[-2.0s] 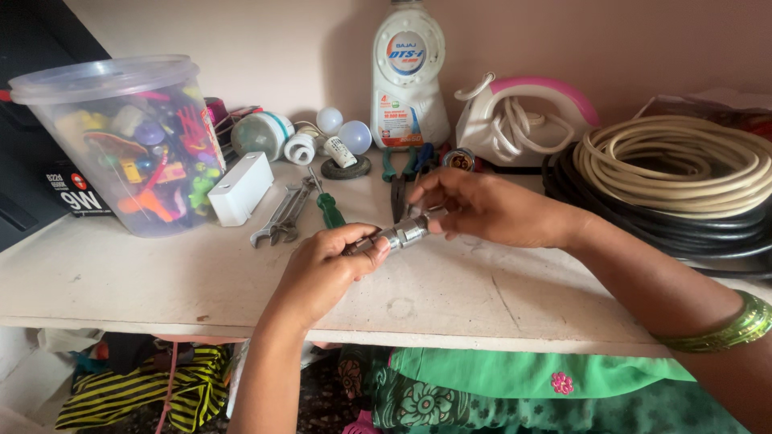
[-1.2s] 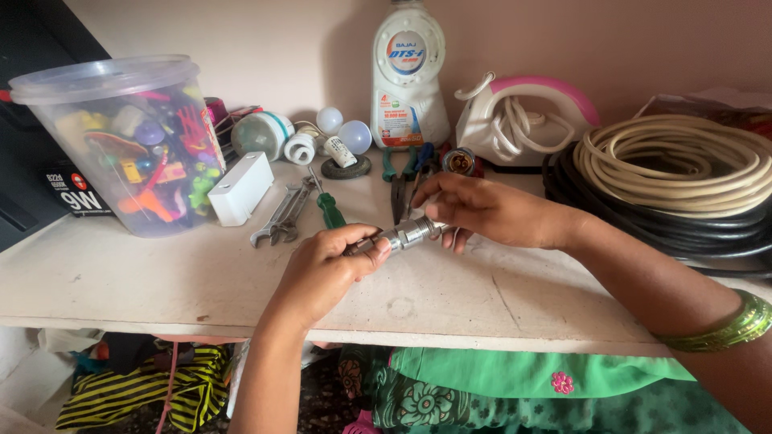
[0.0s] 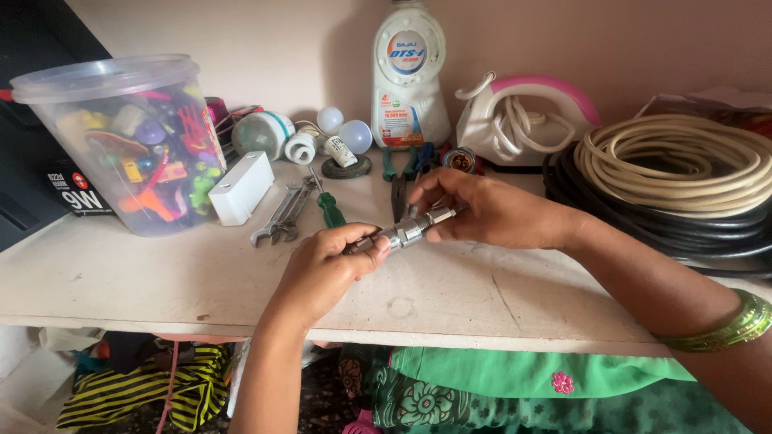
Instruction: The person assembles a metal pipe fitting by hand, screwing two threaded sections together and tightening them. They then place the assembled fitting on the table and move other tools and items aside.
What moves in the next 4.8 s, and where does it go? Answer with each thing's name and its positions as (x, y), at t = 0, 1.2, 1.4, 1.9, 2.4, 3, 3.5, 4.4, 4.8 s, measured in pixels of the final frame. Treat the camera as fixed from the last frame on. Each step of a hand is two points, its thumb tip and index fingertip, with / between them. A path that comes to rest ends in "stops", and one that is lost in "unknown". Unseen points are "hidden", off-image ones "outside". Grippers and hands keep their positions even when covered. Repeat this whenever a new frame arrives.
chrome pipe fitting with threaded end: (365, 247) (366, 247) (364, 247) (364, 248) (363, 245) (364, 246) (362, 249) (387, 242) (386, 249)
short chrome threaded pipe section: (439, 216) (431, 225) (440, 216) (440, 217) (437, 213) (453, 223) (460, 229) stops
left hand: (387, 248)/(383, 248) (387, 249)/(383, 248) (387, 249)/(385, 249) (386, 249)/(384, 248) (384, 249)/(384, 247) (386, 248)/(382, 245) (391, 255)/(381, 249) (409, 255)/(382, 244) (398, 263)/(380, 251)
right hand: (429, 235)/(414, 201) (427, 220)/(411, 211) (434, 239)/(414, 206) (435, 242)/(411, 203) (433, 226)/(421, 200) (442, 229)/(444, 201) (432, 219)/(430, 192) (425, 250)/(406, 215) (422, 257)/(402, 222)

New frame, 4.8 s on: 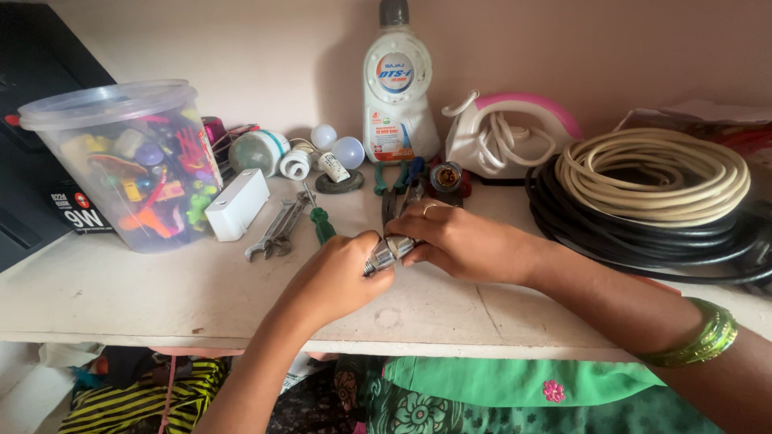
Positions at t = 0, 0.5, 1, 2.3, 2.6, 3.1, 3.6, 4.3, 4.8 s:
chrome pipe fitting with threaded end: (376, 259) (367, 244) (362, 231) (365, 242) (366, 245) (366, 244) (357, 242) (361, 248) (354, 242)
long chrome pipe coupling: (401, 246) (404, 240) (420, 208) (419, 192) (411, 194) (405, 201) (400, 216) (406, 237) (402, 224)
left hand: (387, 272)/(370, 261) (385, 257)/(365, 261) (381, 233)/(372, 225) (364, 257)/(368, 230) (366, 255)/(374, 234) (367, 253)/(374, 234) (360, 245)/(367, 233) (374, 259)/(374, 238) (358, 242)/(362, 235)
right hand: (409, 265)/(389, 233) (414, 253)/(390, 228) (411, 234)/(406, 196) (411, 212)/(404, 183) (408, 215)/(407, 186) (415, 200)/(412, 179) (411, 223)/(400, 200) (403, 215)/(412, 237) (409, 241)/(398, 207)

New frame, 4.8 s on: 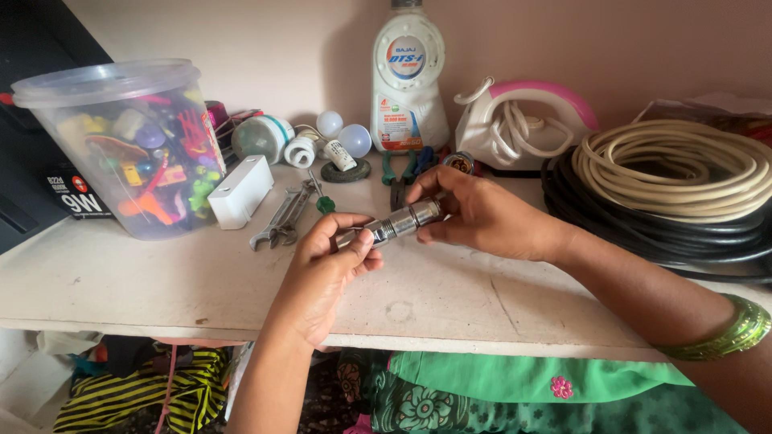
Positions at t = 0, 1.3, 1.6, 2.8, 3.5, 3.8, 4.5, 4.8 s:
long chrome pipe coupling: (415, 217) (413, 219) (416, 228) (411, 232) (415, 228) (418, 235) (417, 230) (408, 235)
right hand: (423, 236)/(411, 199) (420, 239)/(407, 203) (421, 210)/(441, 240) (415, 226)/(406, 210) (417, 249)/(411, 210) (417, 222)/(412, 216) (418, 254)/(410, 213) (419, 236)/(412, 222)

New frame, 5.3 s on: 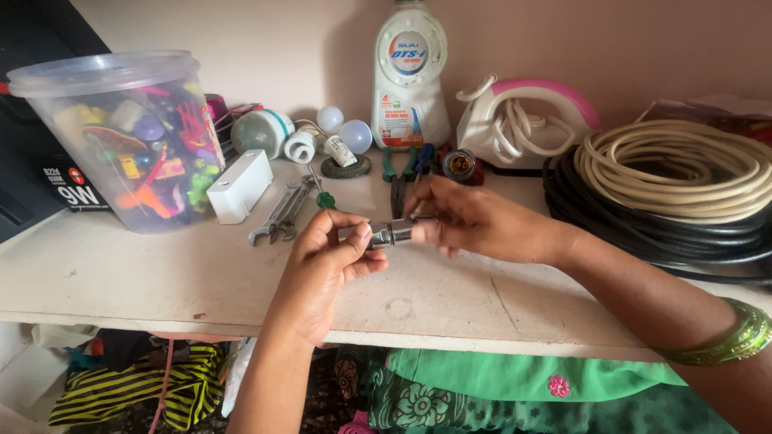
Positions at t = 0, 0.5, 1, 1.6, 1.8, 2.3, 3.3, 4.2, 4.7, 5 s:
chrome pipe fitting with threaded end: (365, 235) (365, 235) (364, 235) (366, 237) (362, 234) (364, 236) (362, 239) (328, 220) (349, 210) (366, 216)
long chrome pipe coupling: (405, 230) (405, 230) (410, 231) (415, 232) (413, 226) (412, 233) (407, 235) (386, 219) (359, 260) (375, 264)
left hand: (363, 231)/(365, 226) (363, 231)/(365, 226) (363, 230)/(365, 226) (374, 240)/(367, 227) (367, 235)/(362, 224) (371, 241)/(362, 229) (378, 246)/(365, 232) (352, 220)/(345, 221) (373, 224)/(367, 229) (387, 224)/(383, 231)
right hand: (417, 236)/(411, 214) (419, 233)/(413, 213) (420, 222)/(414, 215) (420, 210)/(415, 224) (417, 255)/(408, 203) (420, 217)/(411, 219) (417, 237)/(408, 237) (439, 199)/(445, 183) (451, 245)/(461, 208) (440, 237)/(444, 206)

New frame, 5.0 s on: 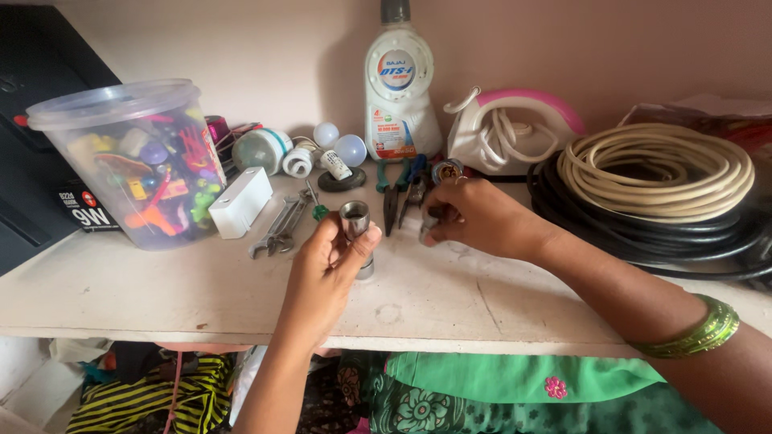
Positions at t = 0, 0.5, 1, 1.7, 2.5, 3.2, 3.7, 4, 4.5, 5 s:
chrome pipe fitting with threaded end: (355, 223) (367, 204) (368, 209) (365, 213) (366, 215) (361, 213) stops
long chrome pipe coupling: (364, 268) (376, 256) hidden hidden hidden hidden hidden hidden hidden hidden
short chrome threaded pipe section: (432, 225) (429, 163) (349, 150) (347, 170) (351, 176) (340, 172) (344, 173) stops
left hand: (374, 231)/(371, 237) (387, 226)/(373, 225) (388, 230)/(369, 222) (383, 235)/(366, 218) (383, 237)/(367, 228) (379, 235)/(363, 222) (382, 235)/(362, 231) stops
right hand: (428, 241)/(431, 212) (426, 174)/(436, 152) (343, 180)/(345, 145) (346, 188)/(337, 160) (365, 177)/(351, 163) (345, 166)/(322, 134) (348, 153)/(327, 129) (347, 176)/(336, 147) (345, 180)/(340, 149) (352, 174)/(338, 144)

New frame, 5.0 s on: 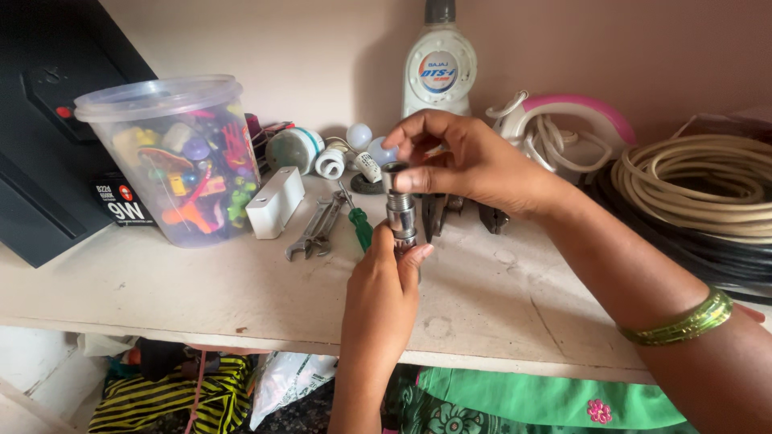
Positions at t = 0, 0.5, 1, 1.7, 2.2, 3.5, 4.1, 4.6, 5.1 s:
right hand: (400, 182)/(385, 149) (401, 177)/(380, 144) (403, 177)/(380, 145) (401, 184)/(376, 155) (400, 192)/(378, 157) (404, 183)/(371, 146) (400, 195)/(379, 151) (403, 191)/(369, 153) (405, 185)/(368, 158)

